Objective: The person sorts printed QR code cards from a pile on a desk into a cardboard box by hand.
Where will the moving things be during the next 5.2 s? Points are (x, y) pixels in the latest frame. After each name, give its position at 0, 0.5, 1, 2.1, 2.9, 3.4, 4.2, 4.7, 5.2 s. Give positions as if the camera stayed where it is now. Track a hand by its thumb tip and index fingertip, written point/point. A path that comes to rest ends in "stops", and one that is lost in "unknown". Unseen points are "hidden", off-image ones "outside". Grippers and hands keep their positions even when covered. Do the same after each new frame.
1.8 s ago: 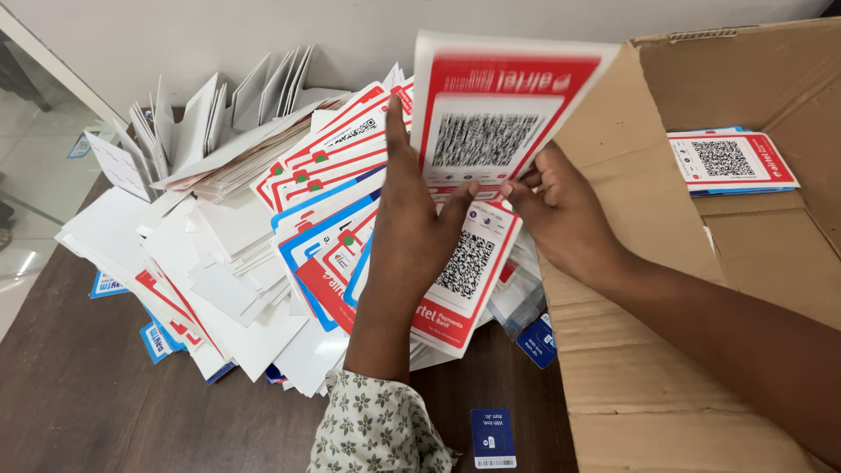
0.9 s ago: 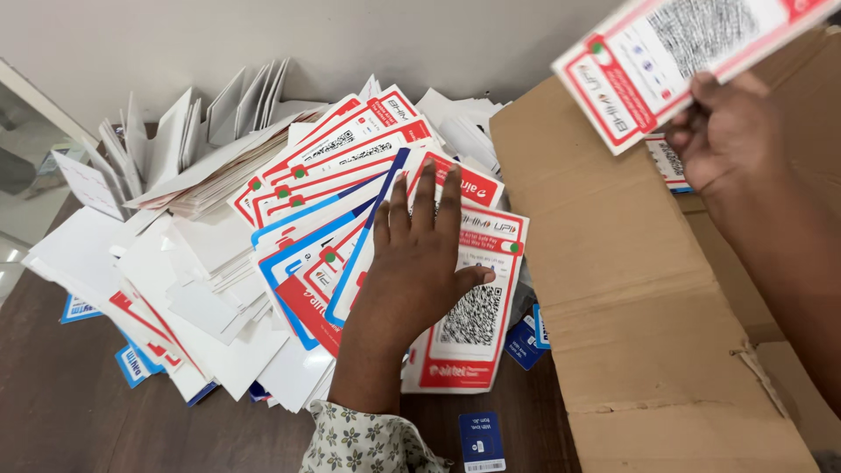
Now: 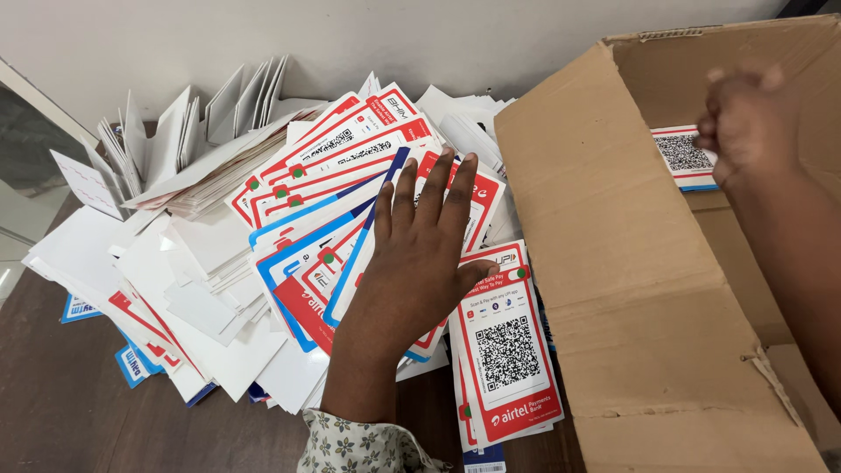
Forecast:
stack of red Airtel BHIM UPI cards: (506, 347) (510, 355) (502, 377) (478, 133) (691, 151) stops
bunch of red Airtel and blue Paytm cards: hidden hidden hidden hidden (432, 323) (411, 311) (484, 235) (502, 170) (494, 152)
left hand: (491, 270)/(465, 161) (463, 291)/(455, 252) (465, 272)/(466, 260) (481, 204)/(464, 167) (502, 236)/(464, 165) (479, 300)/(476, 258) (471, 199)/(436, 185) (468, 180)/(431, 131) (461, 182)/(437, 165)
right hand: (713, 81)/(721, 79) (498, 309)/(499, 255) (503, 296)/(487, 274) (519, 174)/(513, 158) (688, 164)/(685, 172) (504, 236)/(503, 187) (510, 238)/(491, 211) (519, 184)/(516, 162) (495, 208)/(479, 197)

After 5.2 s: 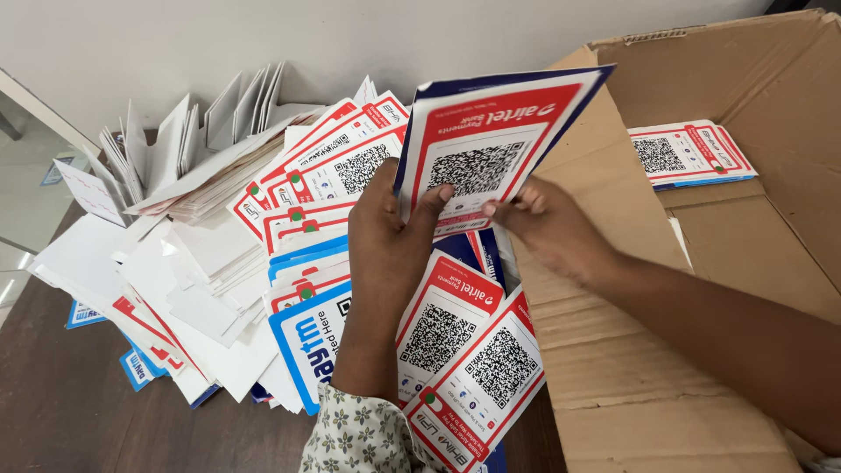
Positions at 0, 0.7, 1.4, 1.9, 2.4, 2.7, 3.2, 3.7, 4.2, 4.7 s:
bunch of red Airtel and blue Paytm cards: (484, 155) (736, 127) (682, 147) stops
bunch of red Airtel QR cards: (493, 368) (493, 368) (493, 368) (485, 383) (474, 382) (459, 372) (442, 355) (433, 320) (445, 337) (467, 228)
left hand: (451, 185)/(428, 168) (491, 215)/(431, 137) (484, 256)/(444, 189) (446, 286)/(446, 253) (449, 291)/(454, 285) (453, 288)/(459, 280) (442, 282)/(447, 262) (486, 259)/(482, 251) (449, 367)/(489, 243) (418, 228)/(391, 134)
right hand: (487, 211)/(472, 199) (695, 145)/(703, 137) (667, 163)/(706, 189) (517, 395)/(488, 365) (504, 411)/(477, 390) (519, 452)/(455, 400) (484, 435)/(469, 430) (458, 352)/(444, 339) (469, 311)/(476, 310) (476, 264)/(555, 159)

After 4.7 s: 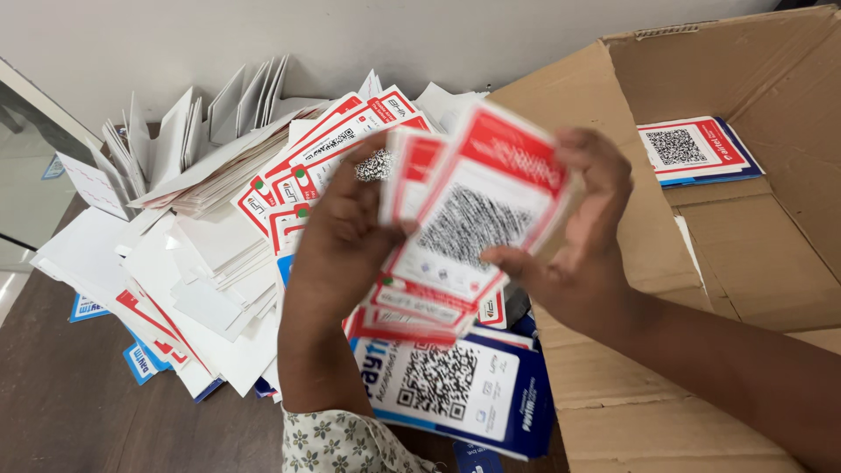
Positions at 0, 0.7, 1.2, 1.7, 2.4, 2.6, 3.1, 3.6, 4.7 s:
bunch of red Airtel QR cards: (467, 223) (474, 174) (487, 161) (719, 153) (691, 155) (678, 155) stops
bunch of cards with blue Paytm front: (440, 381) (440, 381) (440, 381) (440, 381) (440, 381) (464, 429) (457, 450) (419, 383) (431, 195)
red Airtel card with Paytm card behind: hidden (400, 298) (400, 298) (400, 298) (400, 298) (400, 298) (395, 330) (465, 382) (465, 382)
left hand: (418, 224)/(391, 130) (461, 196)/(391, 109) (438, 189)/(389, 118) (488, 219)/(422, 121) (445, 331)/(455, 302) (455, 424)/(472, 357) (471, 436)/(468, 382) (399, 361)/(383, 341) (373, 181)/(351, 141)
right hand: (475, 260)/(555, 156) (491, 209)/(498, 155) (519, 181)/(499, 180) (704, 172)/(695, 162) (591, 170)/(604, 165) (486, 371)/(502, 344) (451, 332)/(454, 309) (464, 242)/(460, 257) (487, 226)/(480, 176)

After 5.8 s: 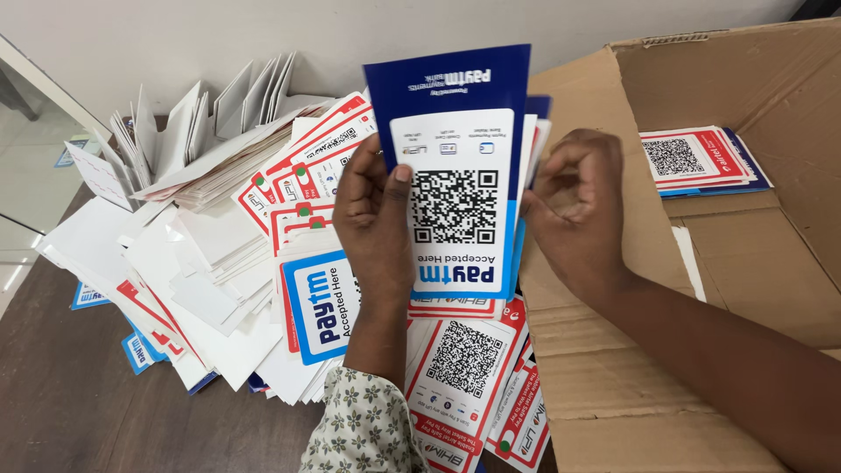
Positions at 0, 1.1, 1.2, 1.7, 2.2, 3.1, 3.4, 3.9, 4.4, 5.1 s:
bunch of cards with blue Paytm front: (453, 191) (474, 174) (479, 173) (694, 28) (690, 156) (701, 157) (701, 157) (701, 157) (701, 157) hidden
bunch of red Airtel and navy Paytm cards: hidden (476, 247) (476, 247) (476, 247) (476, 247) (474, 250) (486, 177) (499, 187) (563, 74) (709, 159)
left hand: (405, 166)/(385, 132) (444, 179)/(393, 116) (448, 175)/(433, 148) (456, 187)/(395, 119) (471, 227)/(418, 159) (445, 223)/(430, 205) (428, 182)/(412, 174) (461, 194)/(440, 157) (458, 192)/(386, 114) (478, 208)/(411, 122)
right hand: (522, 192)/(545, 174) (509, 188)/(517, 151) (501, 193)/(502, 161) (760, 17)/(730, 31) (675, 170)/(672, 181) (544, 206)/(571, 195) (504, 197)/(549, 118) (495, 218)/(486, 194) (571, 127)/(567, 127) (698, 170)/(692, 176)

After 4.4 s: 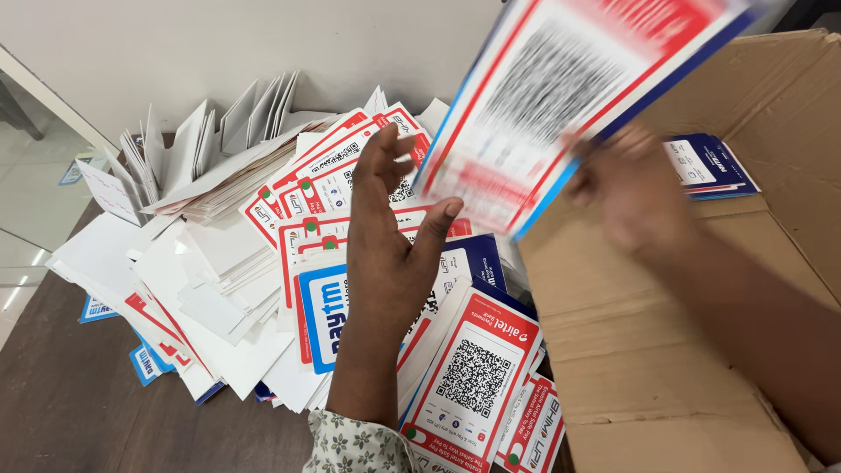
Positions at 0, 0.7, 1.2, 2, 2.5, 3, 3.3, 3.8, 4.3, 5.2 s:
bunch of red Airtel and navy Paytm cards: (559, 85) (704, 165) (677, 164) stops
thick bunch of red Airtel QR cards: hidden hidden (439, 365) (445, 401) (450, 394) (332, 150) (380, 137) (373, 139) (464, 173) (462, 197)
red Airtel card with Paytm card behind: (470, 381) (470, 381) (470, 381) (470, 383) (478, 376) (471, 171) (516, 142) (479, 309) (519, 404) (519, 404)
left hand: (460, 199)/(390, 126) (479, 215)/(414, 133) (423, 312)/(401, 224) (405, 285)/(422, 240) (436, 261)/(437, 202) (311, 186)/(240, 148) (406, 182)/(356, 137) (348, 180)/(340, 172) (418, 198)/(346, 155) (401, 218)/(386, 210)
right hand: (568, 135)/(564, 136) (693, 176)/(687, 182) (670, 150)/(717, 180) (495, 339)/(463, 314) (500, 349)/(489, 341) (541, 188)/(542, 173) (538, 196)/(531, 164) (514, 214)/(532, 162) (500, 223)/(519, 180) (515, 220)/(532, 159)

